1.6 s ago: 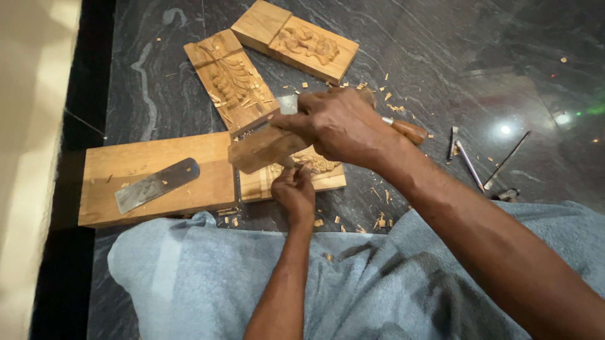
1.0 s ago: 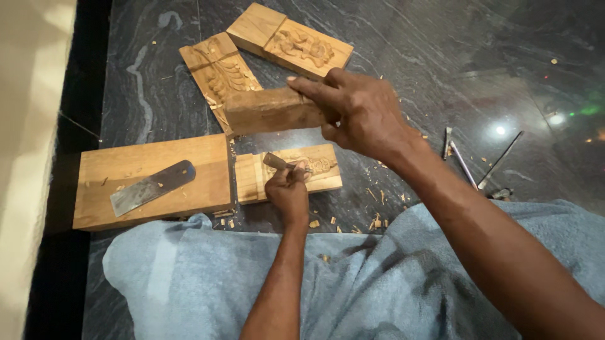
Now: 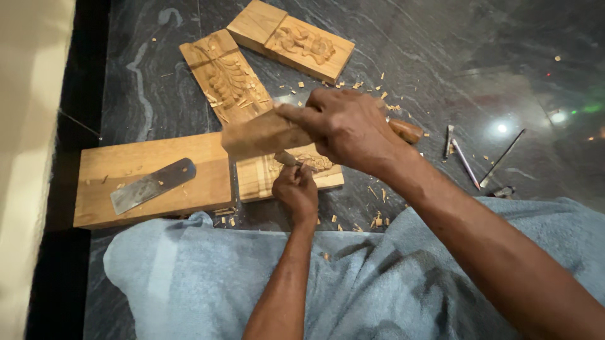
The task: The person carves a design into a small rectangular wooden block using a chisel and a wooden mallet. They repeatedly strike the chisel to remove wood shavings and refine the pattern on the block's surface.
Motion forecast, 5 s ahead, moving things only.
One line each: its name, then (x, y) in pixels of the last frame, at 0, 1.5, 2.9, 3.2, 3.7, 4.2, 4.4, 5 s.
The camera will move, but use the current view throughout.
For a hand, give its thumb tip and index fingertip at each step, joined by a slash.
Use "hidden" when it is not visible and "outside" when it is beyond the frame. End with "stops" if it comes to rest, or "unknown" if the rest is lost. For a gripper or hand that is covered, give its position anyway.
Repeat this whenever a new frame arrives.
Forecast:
wooden block mallet: (274, 132) (386, 133) (303, 86) (280, 111) (281, 119) (283, 124) (284, 125) (349, 108)
left hand: (304, 166)/(305, 167) (307, 161)/(308, 162) (308, 159)/(308, 161) (309, 158)/(307, 160) (310, 159)/(309, 160) (313, 159)/(311, 160) (312, 160)/(311, 158) (303, 152)/(306, 156)
right hand: (307, 133)/(279, 112) (394, 169)/(404, 122) (341, 117)/(326, 67) (310, 106)/(281, 89) (312, 118)/(278, 95) (314, 118)/(281, 99) (307, 114)/(284, 99) (369, 148)/(368, 94)

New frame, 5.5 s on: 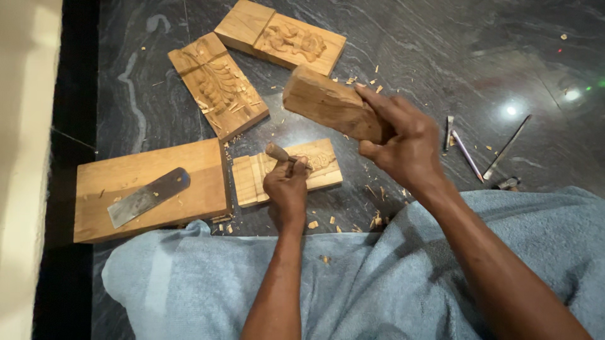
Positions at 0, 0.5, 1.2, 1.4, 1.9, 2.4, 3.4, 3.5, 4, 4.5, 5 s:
wooden block mallet: (338, 106) (299, 93) (267, 115) (269, 132) (266, 116) (275, 123) (361, 123) (358, 121) (326, 101) (288, 118) (362, 112)
small chisel with dull brown handle: (287, 158) (286, 160) (287, 159) (287, 161) (293, 157) (295, 157) (288, 158) (289, 158) (289, 158) (299, 158) (276, 152)
left hand: (304, 160)/(306, 164) (301, 161)/(302, 162) (303, 160)/(302, 163) (301, 160)/(301, 160) (303, 159)/(303, 163) (305, 160)/(304, 161) (303, 160)/(306, 163) (304, 159)/(306, 163) (304, 159)/(305, 161) (310, 161)/(308, 160) (294, 152)/(298, 147)
right hand: (365, 143)/(361, 89) (338, 123)/(322, 70) (303, 117)/(272, 92) (294, 114)/(265, 101) (303, 118)/(272, 93) (306, 125)/(277, 99) (376, 161)/(384, 111) (374, 161)/(379, 110) (353, 143)/(353, 84) (320, 122)/(297, 102) (383, 155)/(388, 100)

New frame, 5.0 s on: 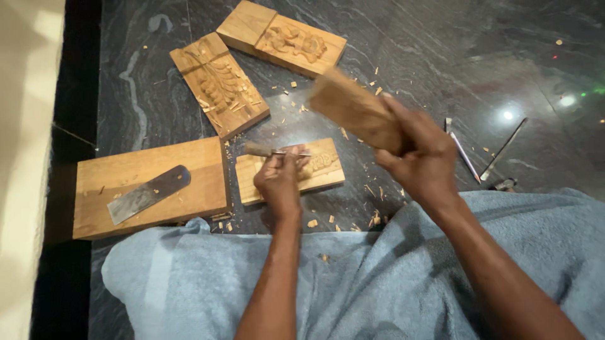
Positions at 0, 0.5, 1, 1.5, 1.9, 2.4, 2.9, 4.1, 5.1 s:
wooden block mallet: (359, 113) (395, 121) (397, 158) (374, 182) (371, 186) (420, 187) (416, 179) (416, 179) (380, 202)
small chisel with dull brown handle: (274, 152) (275, 154) (257, 153) (263, 143) (293, 149) (361, 162) (357, 160) (356, 158) (344, 154)
left hand: (292, 152)/(296, 148) (294, 156)/(295, 155) (268, 148)/(264, 141) (264, 140)/(262, 126) (310, 148)/(304, 130) (376, 168)/(385, 142) (371, 162)/(376, 140) (372, 159)/(374, 138) (360, 155)/(361, 142)
right hand: (380, 155)/(385, 101) (396, 162)/(415, 116) (390, 184)/(395, 162) (368, 199)/(371, 188) (362, 201)/(365, 190) (402, 205)/(409, 195) (401, 199)/(407, 188) (399, 201)/(406, 185) (370, 218)/(368, 199)

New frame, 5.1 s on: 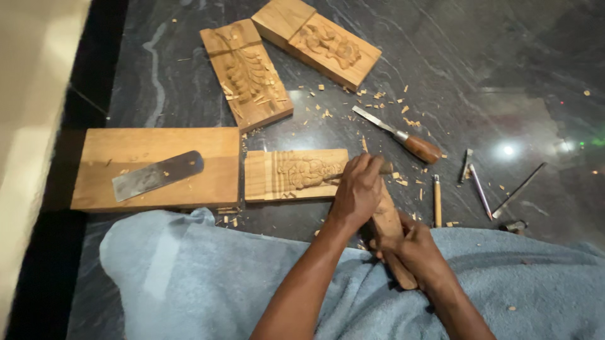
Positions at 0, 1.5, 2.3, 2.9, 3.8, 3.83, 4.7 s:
wooden block mallet: (388, 227) (411, 197) (421, 179) (410, 178) (405, 172) (407, 173) (430, 169)
small chisel with dull brown handle: (361, 172) (360, 166) (357, 159) (355, 162) (350, 162) (350, 162) (360, 165)
left hand: (378, 176)/(382, 164) (375, 170)/(379, 153) (370, 158)/(375, 146) (366, 164)/(370, 153) (363, 163)/(369, 151) (363, 163)/(369, 151) (375, 170)/(381, 151)
right hand: (375, 242)/(374, 220) (399, 223)/(402, 207) (399, 216)/(426, 177) (392, 215)/(427, 170) (393, 212)/(432, 163) (393, 211)/(431, 163) (406, 204)/(439, 168)

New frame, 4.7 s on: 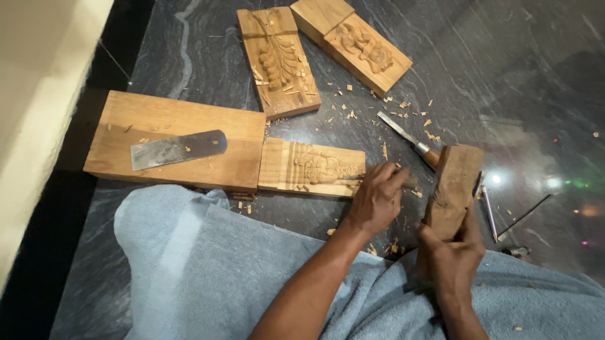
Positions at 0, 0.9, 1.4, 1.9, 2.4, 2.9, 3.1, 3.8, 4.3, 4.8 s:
wooden block mallet: (452, 195) (447, 197) (446, 198) (441, 196) (440, 196) (430, 197) (430, 196) (425, 193) (432, 190) (436, 189)
small chisel with dull brown handle: (383, 179) (380, 178) (382, 178) (380, 177) (380, 177) (380, 177) (379, 176) (372, 173) (370, 171) (375, 169)
left hand: (396, 187)/(407, 169) (392, 179)/(404, 168) (397, 180)/(410, 173) (391, 180)/(401, 167) (392, 179)/(403, 168) (389, 179)/(399, 167) (389, 180)/(401, 169) (384, 178)/(392, 171) (383, 176)/(392, 167) (389, 176)/(402, 170)
right hand: (422, 225)/(460, 196) (417, 228)/(454, 197) (416, 229)/(444, 203) (414, 228)/(445, 195) (413, 228)/(443, 195) (411, 229)/(437, 198) (411, 229)/(447, 196) (404, 228)/(451, 188) (403, 225)/(452, 185) (411, 224)/(459, 185)

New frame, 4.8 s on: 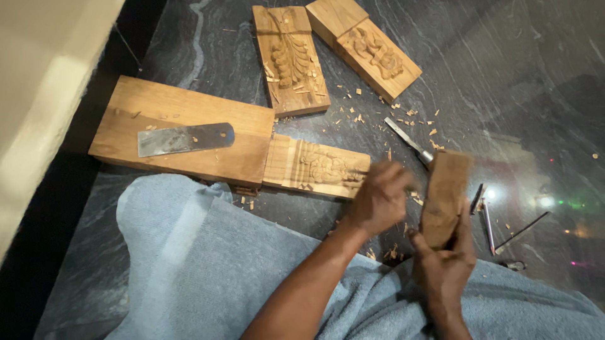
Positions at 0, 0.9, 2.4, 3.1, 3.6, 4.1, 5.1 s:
wooden block mallet: (444, 202) (450, 208) (435, 207) (436, 202) (446, 198) (430, 199) (454, 202)
left hand: (398, 186)/(412, 181) (401, 188)/(409, 172) (398, 186)/(407, 173) (394, 182)/(406, 171) (395, 181)/(405, 172) (392, 180)/(402, 166) (398, 190)/(410, 179)
right hand: (417, 235)/(467, 200) (420, 238)/(453, 209) (415, 237)/(453, 208) (414, 237)/(461, 199) (417, 231)/(469, 193) (412, 233)/(460, 193) (425, 234)/(470, 199)

